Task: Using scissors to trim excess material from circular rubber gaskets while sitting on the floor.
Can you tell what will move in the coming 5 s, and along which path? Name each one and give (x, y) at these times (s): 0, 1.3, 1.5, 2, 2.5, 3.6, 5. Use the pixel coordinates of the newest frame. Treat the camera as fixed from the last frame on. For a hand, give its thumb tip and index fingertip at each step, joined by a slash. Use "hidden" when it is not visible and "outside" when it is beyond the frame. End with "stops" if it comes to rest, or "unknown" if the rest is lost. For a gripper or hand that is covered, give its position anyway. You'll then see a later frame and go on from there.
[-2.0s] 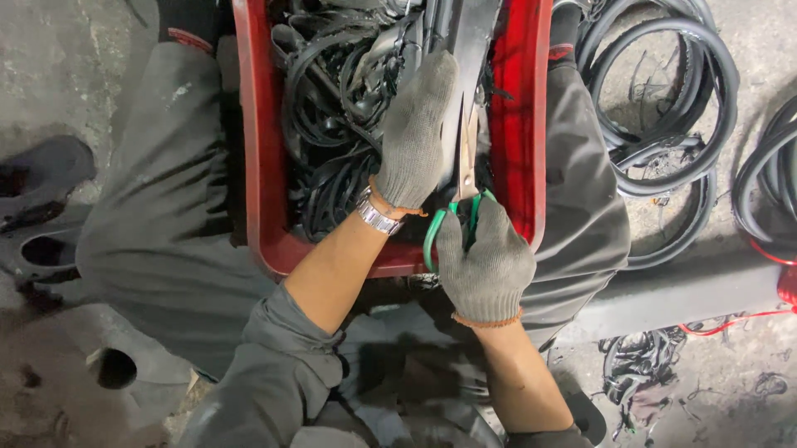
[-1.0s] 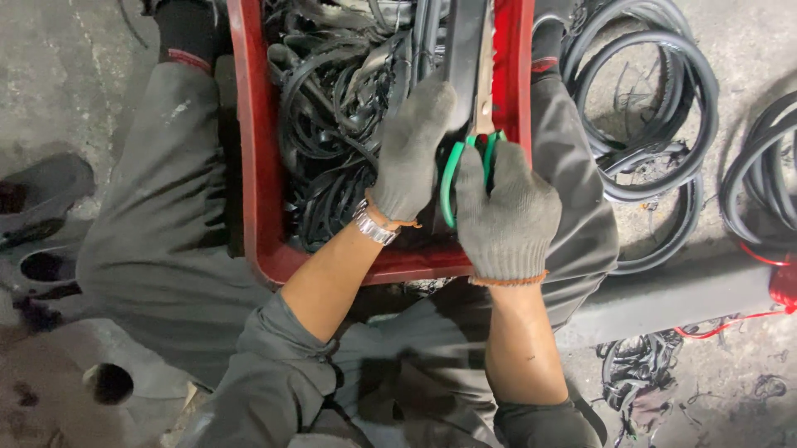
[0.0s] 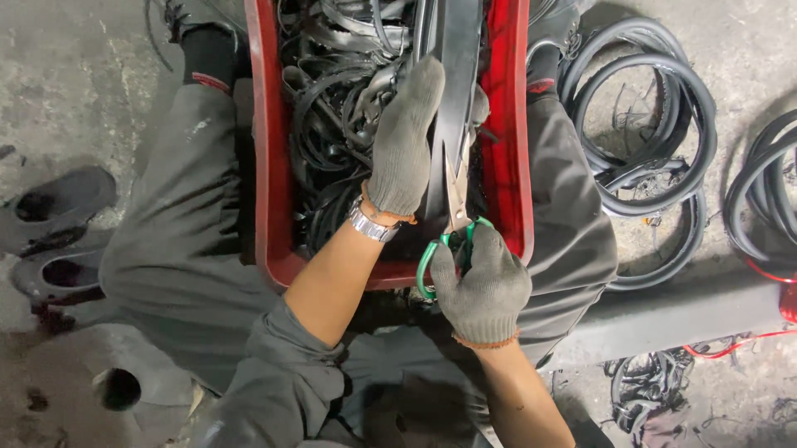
green-handled scissors: (457, 221) (469, 182) (466, 201) (464, 218) (474, 169) (477, 204) (464, 169)
black rubber ring gasket: (448, 93) (448, 99) (453, 94) (454, 94) (449, 94) (451, 111) (442, 99)
left hand: (431, 80)/(462, 95) (439, 118)/(464, 128) (435, 118)/(461, 128) (446, 146)/(448, 112) (448, 134)/(452, 114) (437, 14)/(450, 17) (436, 108)/(442, 92)
right hand: (441, 243)/(466, 229) (456, 202)/(474, 203) (457, 221)/(474, 220) (445, 237)/(470, 234) (459, 191)/(484, 198) (469, 224)/(482, 226) (452, 188)/(469, 193)

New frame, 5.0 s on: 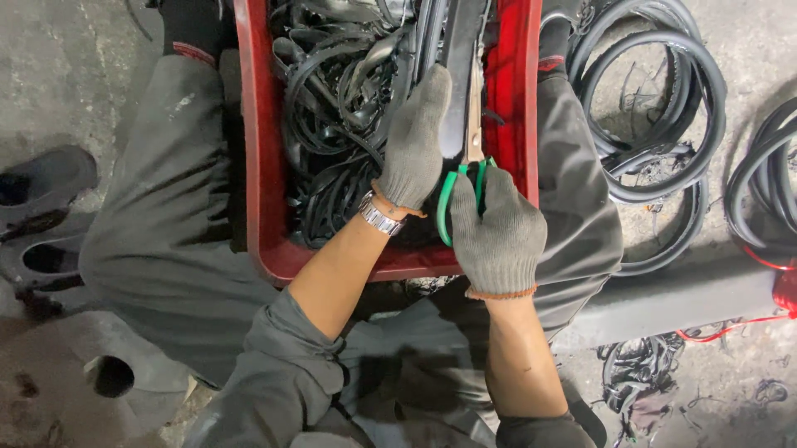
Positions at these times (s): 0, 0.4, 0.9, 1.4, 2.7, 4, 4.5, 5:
green-handled scissors: (472, 157) (474, 181) (473, 139) (449, 219) (459, 167) (492, 98) (481, 201) (466, 209)
black rubber ring gasket: (448, 81) (459, 77) (443, 92) (441, 79) (446, 71) (456, 80) (464, 93) (460, 74)
left hand: (443, 90)/(448, 74) (450, 97)/(449, 75) (434, 95)/(449, 90) outside/(465, 5) (430, 53)/(459, 53) (446, 76)/(446, 61) (437, 1)/outside (448, 36)/(482, 60)
right hand: (459, 177)/(477, 182) (462, 200)/(480, 207) (460, 158)/(479, 168) (439, 243)/(457, 236) (440, 187)/(466, 195) (481, 115)/(493, 143) (472, 222)/(483, 220) (450, 231)/(476, 215)

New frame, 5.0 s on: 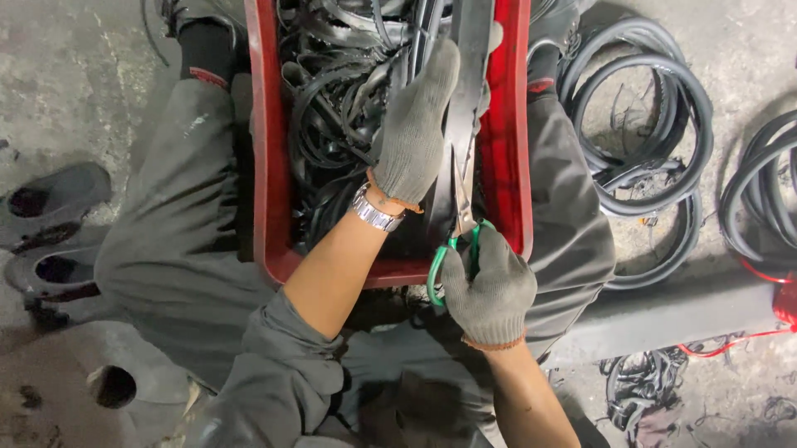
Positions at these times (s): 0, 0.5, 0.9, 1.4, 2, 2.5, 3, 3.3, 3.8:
green-handled scissors: (463, 225) (463, 208) (468, 184) (512, 157) (455, 230) (445, 231) (468, 145) (490, 178) (467, 186)
black rubber ring gasket: (456, 100) (457, 91) (450, 97) (447, 118) (404, 113) (423, 105) (434, 110) (403, 102) hidden
left hand: (443, 66)/(476, 87) (449, 96)/(453, 82) (451, 105)/(464, 88) (448, 113)/(451, 100) (344, 97)/(413, 88) (403, 133)/(435, 123) (424, 129)/(423, 165) (429, 86)/(414, 111) unknown
right hand: (449, 247)/(473, 231) (445, 227)/(473, 217) (453, 200)/(473, 211) (507, 171)/(497, 175) (454, 255)/(448, 245) (437, 254)/(455, 254) (458, 165)/(480, 191) (486, 189)/(493, 191) (457, 202)/(476, 198)

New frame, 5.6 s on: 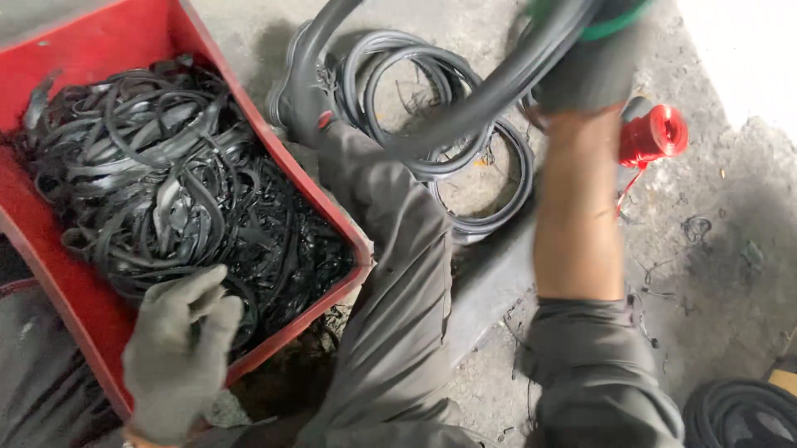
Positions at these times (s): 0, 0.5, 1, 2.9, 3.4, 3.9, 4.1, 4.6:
green-handled scissors: (592, 20) (602, 112) (479, 164) hidden (251, 72) (254, 214) (259, 214) (283, 211)
black rubber ring gasket: (436, 44) (543, 9) stops
black rubber ring gasket with ragged edge: (476, 174) (476, 174) (477, 159) hidden (147, 125) (214, 193) (213, 195) (188, 220)
left hand: (234, 300)/(214, 272) (211, 293)/(205, 285) (330, 301)/(316, 291) (334, 284)/(321, 277) (190, 291)/(195, 277) (273, 282)/(214, 254) (247, 278)/(231, 265) (183, 320)/(189, 315)
right hand: outside (591, 116)/(598, 121) (479, 155)/(477, 177) unknown

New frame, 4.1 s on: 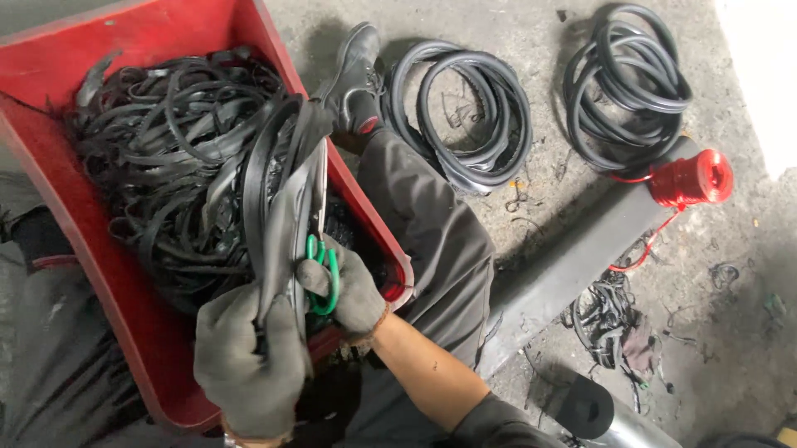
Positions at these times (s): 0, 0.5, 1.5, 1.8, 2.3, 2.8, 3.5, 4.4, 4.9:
green-handled scissors: (319, 243) (326, 231) (259, 310) stops
black rubber ring gasket with ragged edge: (284, 224) (248, 235) (248, 220) (254, 307) (229, 305) (266, 284) (238, 298) (257, 274) (279, 286)
left hand: (287, 298)/(272, 283) (216, 332)/(222, 328) (192, 335)/(216, 310) (253, 222)/(235, 186) (99, 150)/(163, 136) (209, 180)/(241, 162) (243, 240)/(276, 276) (217, 273)/(197, 244) (195, 256)/(193, 241)
right hand: (305, 270)/(289, 242) (329, 250)/(349, 244) (240, 80)/(225, 64) (218, 173)/(218, 163) (262, 307)/(273, 292) (230, 211)/(281, 209) (349, 245)/(339, 131) (306, 289)/(305, 224) (331, 332)/(350, 304)

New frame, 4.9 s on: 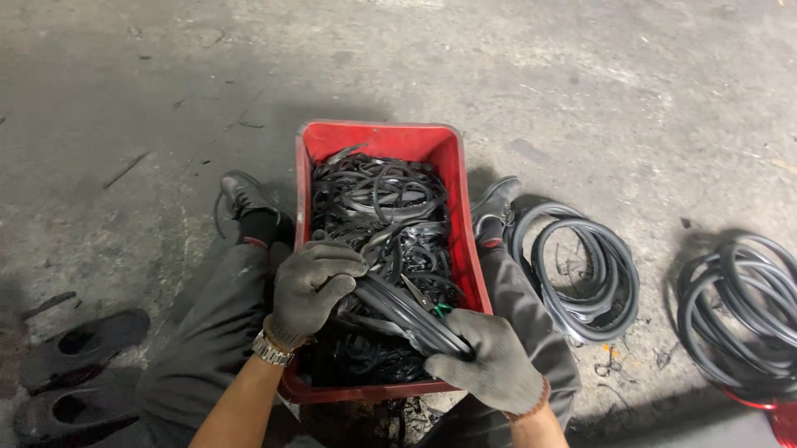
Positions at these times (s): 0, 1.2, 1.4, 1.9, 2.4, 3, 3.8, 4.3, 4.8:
black rubber ring gasket with ragged edge: (396, 321) (435, 312) (451, 319) (456, 286) (394, 285) (404, 306) (465, 337) (472, 323) (482, 302)
left hand: (356, 279)/(359, 269) (314, 172)/(310, 181) (315, 171)/(313, 183) (377, 193)/(384, 187) (444, 175)/(433, 171) (440, 308)/(447, 264) (338, 128)/(329, 134) (346, 174)/(326, 173) (390, 190)/(420, 185)
right hand: (427, 367)/(444, 353) (502, 382)/(499, 358) (544, 398)/(532, 365) (556, 377)/(549, 334) (425, 303)/(423, 298) (436, 332)/(436, 297) unknown

